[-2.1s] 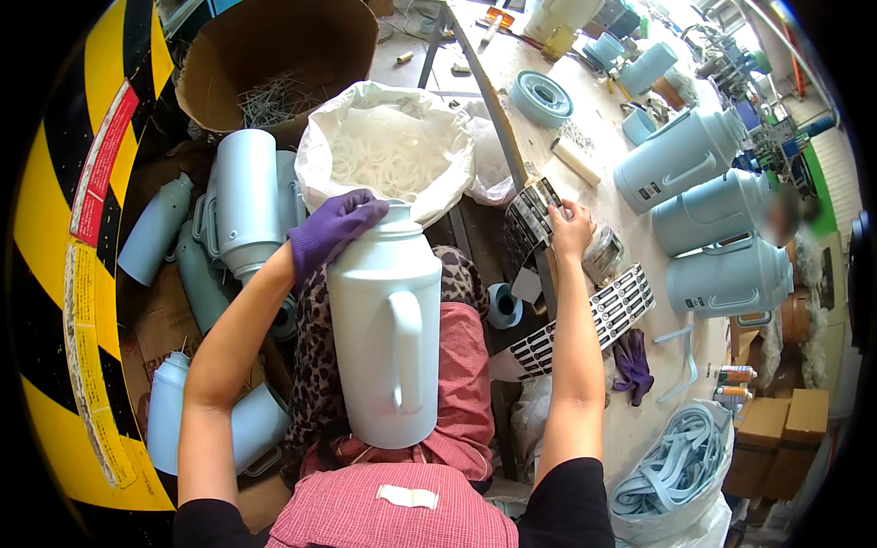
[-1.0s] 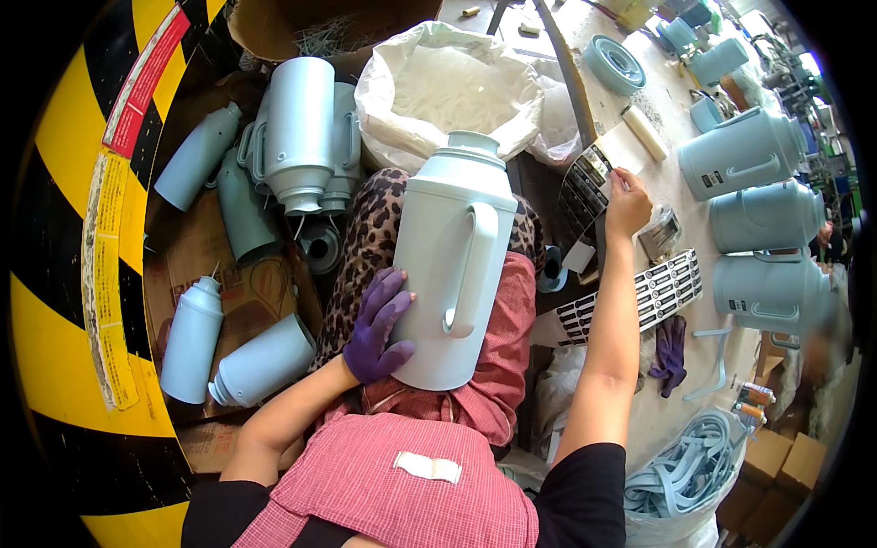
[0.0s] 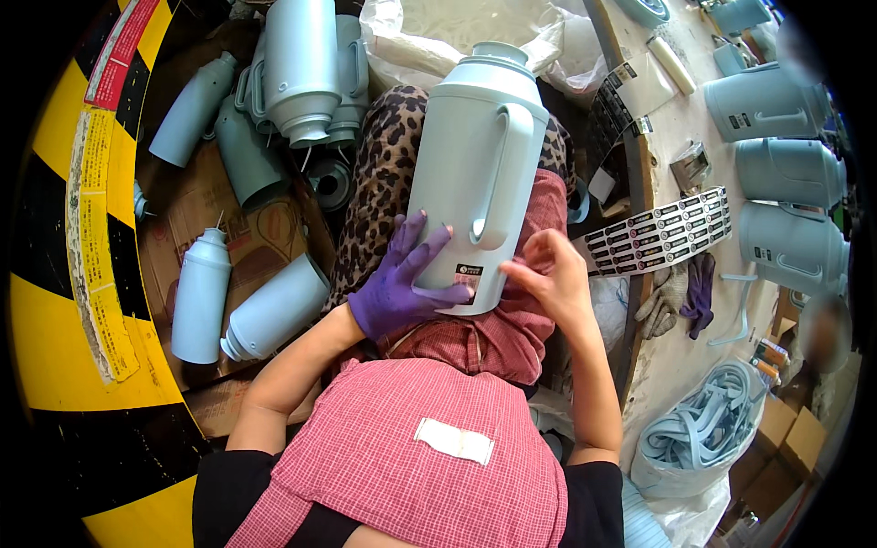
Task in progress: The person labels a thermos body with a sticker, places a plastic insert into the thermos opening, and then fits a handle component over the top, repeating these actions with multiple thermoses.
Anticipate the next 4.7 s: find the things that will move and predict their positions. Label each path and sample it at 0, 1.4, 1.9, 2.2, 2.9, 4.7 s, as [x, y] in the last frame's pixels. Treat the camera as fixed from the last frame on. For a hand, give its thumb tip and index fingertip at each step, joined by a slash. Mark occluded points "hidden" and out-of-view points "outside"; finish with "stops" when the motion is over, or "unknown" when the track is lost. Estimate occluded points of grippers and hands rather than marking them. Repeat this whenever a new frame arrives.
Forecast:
light blue thermos body: [477, 181] [477, 209] [477, 209] [477, 209] [465, 213] [438, 197]
long sheet of narrow black stickers: [658, 236] [637, 253] [644, 258] [639, 276] [672, 259] [672, 259]
narrow black logo sticker: hidden [604, 347] [602, 336] [567, 360] [589, 289] [441, 124]
left hand: [444, 311]/[454, 296] [590, 325]/[608, 305] [587, 315]/[609, 296] [567, 201]/[582, 157] [530, 76]/[527, 64] [452, 48]/[450, 26]
right hand: [502, 260]/[529, 235] [608, 347]/[626, 338] [607, 340]/[619, 338] [564, 377]/[574, 376] [605, 299]/[610, 292] [627, 352]/[623, 345]

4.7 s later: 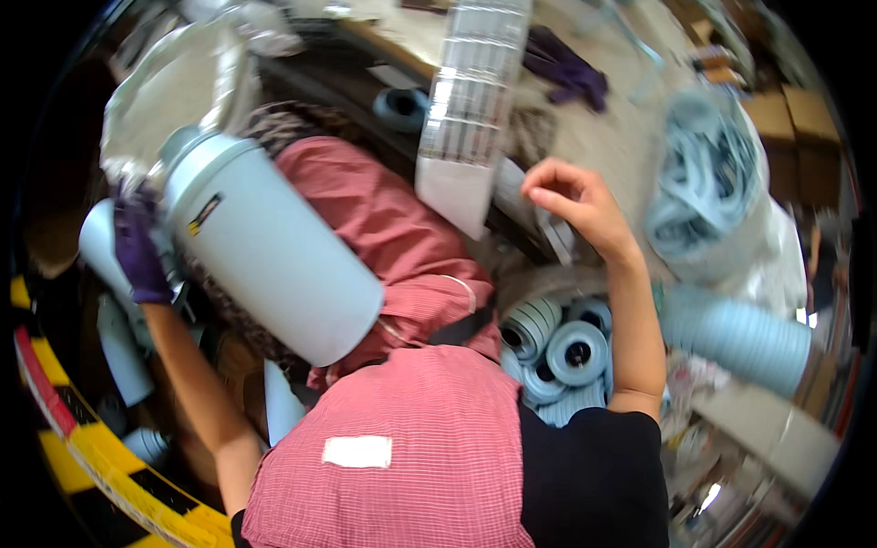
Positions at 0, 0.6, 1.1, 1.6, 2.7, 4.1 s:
light blue thermos body: [267, 247] [219, 197] [309, 166] [377, 191] [409, 169] [321, 198]
narrow black logo sticker: [204, 214] [183, 213] [164, 213] [249, 230] [237, 236] hidden
round light blue base insert: hidden [582, 313] [603, 317] [701, 229] [626, 175] [545, 121]
left hand: [145, 179]/[142, 158] [212, 128]/[200, 100] [183, 163]/[173, 132] [258, 171]/[244, 131] [244, 203]/[232, 168] [122, 333]/[65, 309]
right hand: [528, 199]/[521, 195] [579, 328]/[584, 322] [640, 316]/[627, 287] [664, 327]/[700, 251] [570, 314]/[585, 231] [573, 161]/[522, 126]

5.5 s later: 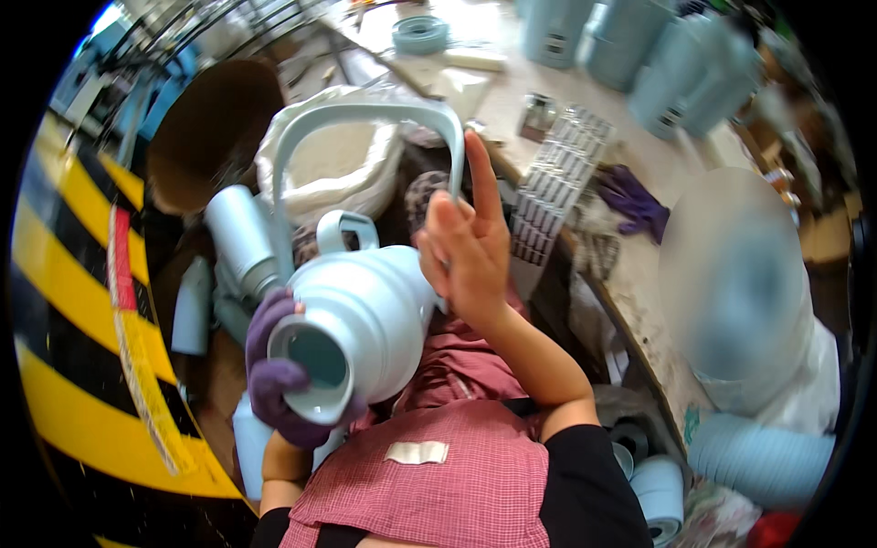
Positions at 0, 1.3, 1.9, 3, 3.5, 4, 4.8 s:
light blue thermos body: [359, 326] [466, 323] [445, 181] [550, 2] stops
light blue thermos body: hidden [318, 428] [318, 428] [271, 322] [277, 254] [283, 317] [118, 143]
light blue U-shaped carry handle: [367, 112] [352, 213] [414, 303] hidden hidden hidden hidden
left hand: [353, 372]/[282, 339] [297, 313]/[309, 267] [295, 248]/[289, 224] [297, 376]/[292, 375] [204, 296]/[196, 257] [339, 334]/[311, 176] [180, 121]/[133, 103]
right hand: [447, 212]/[482, 142] [449, 261]/[455, 215] [462, 149]/[444, 147] [415, 280]/[382, 226] [473, 232]/[450, 237] [348, 312]/[332, 271] [339, 201]/[321, 192]

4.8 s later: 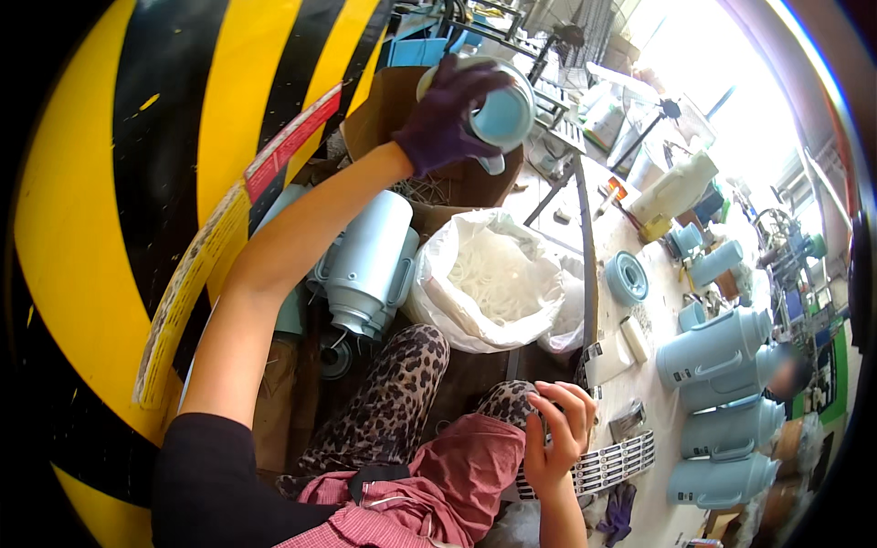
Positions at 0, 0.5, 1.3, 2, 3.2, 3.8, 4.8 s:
light blue thermos body: [480, 107] [426, 354] [497, 447] [481, 447] [482, 451] [484, 448] [477, 429]
white plastic ring: hidden hidden [573, 396] [501, 442] [498, 449] [499, 452] [479, 422]
left hand: [493, 152]/[507, 85] [306, 402]/[301, 271] [473, 501]/[486, 456] [489, 476]/[470, 445] [483, 476]/[478, 450] [484, 500]/[484, 468] [473, 482]/[461, 448]
right hand: [533, 408]/[535, 394] [487, 296]/[493, 296] [584, 403]/[581, 377] [510, 454]/[510, 433] [498, 479]/[503, 474] [505, 499]/[506, 483] [606, 359]/[610, 349]

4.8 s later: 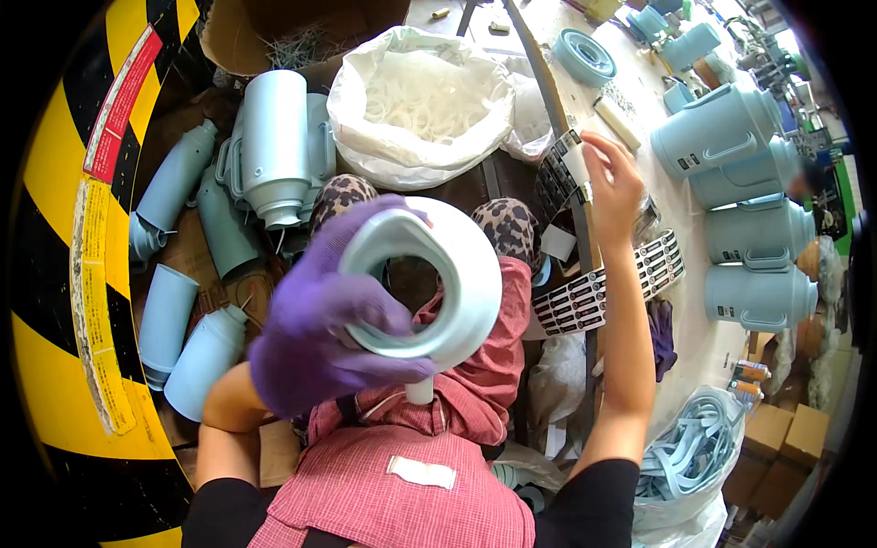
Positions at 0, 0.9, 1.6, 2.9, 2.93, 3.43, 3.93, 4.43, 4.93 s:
light blue thermos body: [425, 281] [428, 269] [432, 271] [436, 266] [435, 267] [435, 267] [434, 267] [418, 273] [416, 285]
rectangular black label sticker: hidden [565, 157] [444, 362] [432, 359] [431, 360] [425, 363] [429, 357] [451, 371] hidden
left hand: [424, 367]/[382, 322] [368, 201]/[370, 174] [424, 384]/[411, 332] [418, 378]/[429, 371] [418, 379]/[429, 373] [411, 376]/[412, 345] [415, 377]/[420, 351] [390, 357]/[387, 302] [457, 165]/[443, 122]
right hand: [584, 144]/[586, 131] [575, 143]/[576, 139] [456, 362]/[466, 344] [464, 341]/[481, 330] [471, 338]/[486, 329] [435, 377]/[440, 375] [440, 366]/[440, 368] [447, 328]/[461, 273] [549, 325]/[556, 315]

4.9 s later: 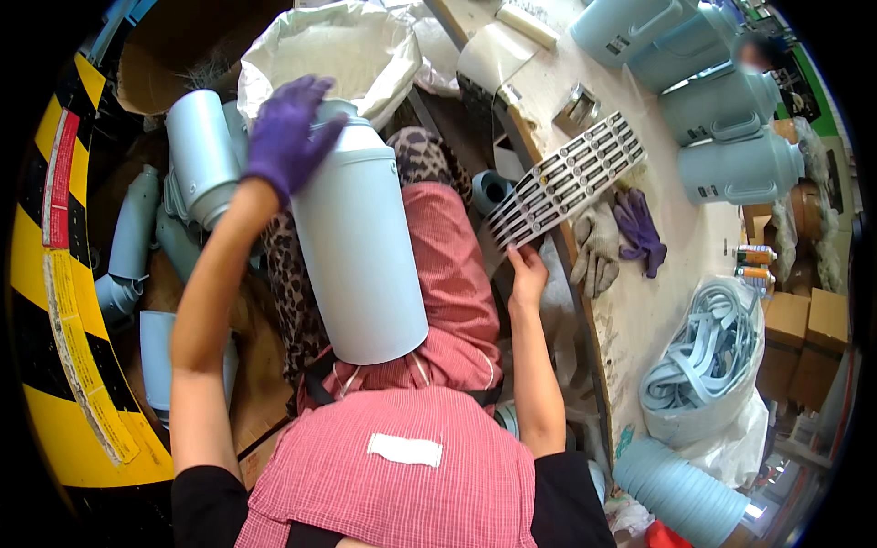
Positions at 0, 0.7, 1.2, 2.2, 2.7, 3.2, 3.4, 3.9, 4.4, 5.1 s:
light blue thermos body: [356, 240] [359, 232] [359, 232] [359, 232] [359, 232] [354, 234] [358, 234] [335, 231] [343, 220] [429, 130]
long sheet of narrow black stickers: [562, 185] [578, 213] [586, 206] [574, 201] stops
narrow black logo sticker: hidden hidden hidden hidden [344, 192] [341, 183] [341, 184] [293, 180] [298, 173] [306, 162]
left hand: [349, 109]/[325, 76] [500, 278]/[517, 261] [482, 288]/[505, 259] [345, 243]/[348, 224] [325, 186]/[316, 195] [332, 172]/[310, 190] [316, 195]/[297, 214] [266, 104]/[271, 79] [408, 84]/[410, 74] [336, 113]/[352, 106]
right hand: [514, 245]/[521, 234] [515, 272]/[525, 258] [502, 278]/[507, 261] [463, 333]/[471, 321] [359, 185]/[371, 186] [357, 174]/[378, 172] [370, 171]/[389, 147] [537, 355]/[548, 346] [577, 493]/[591, 525] [565, 518]/[584, 528]

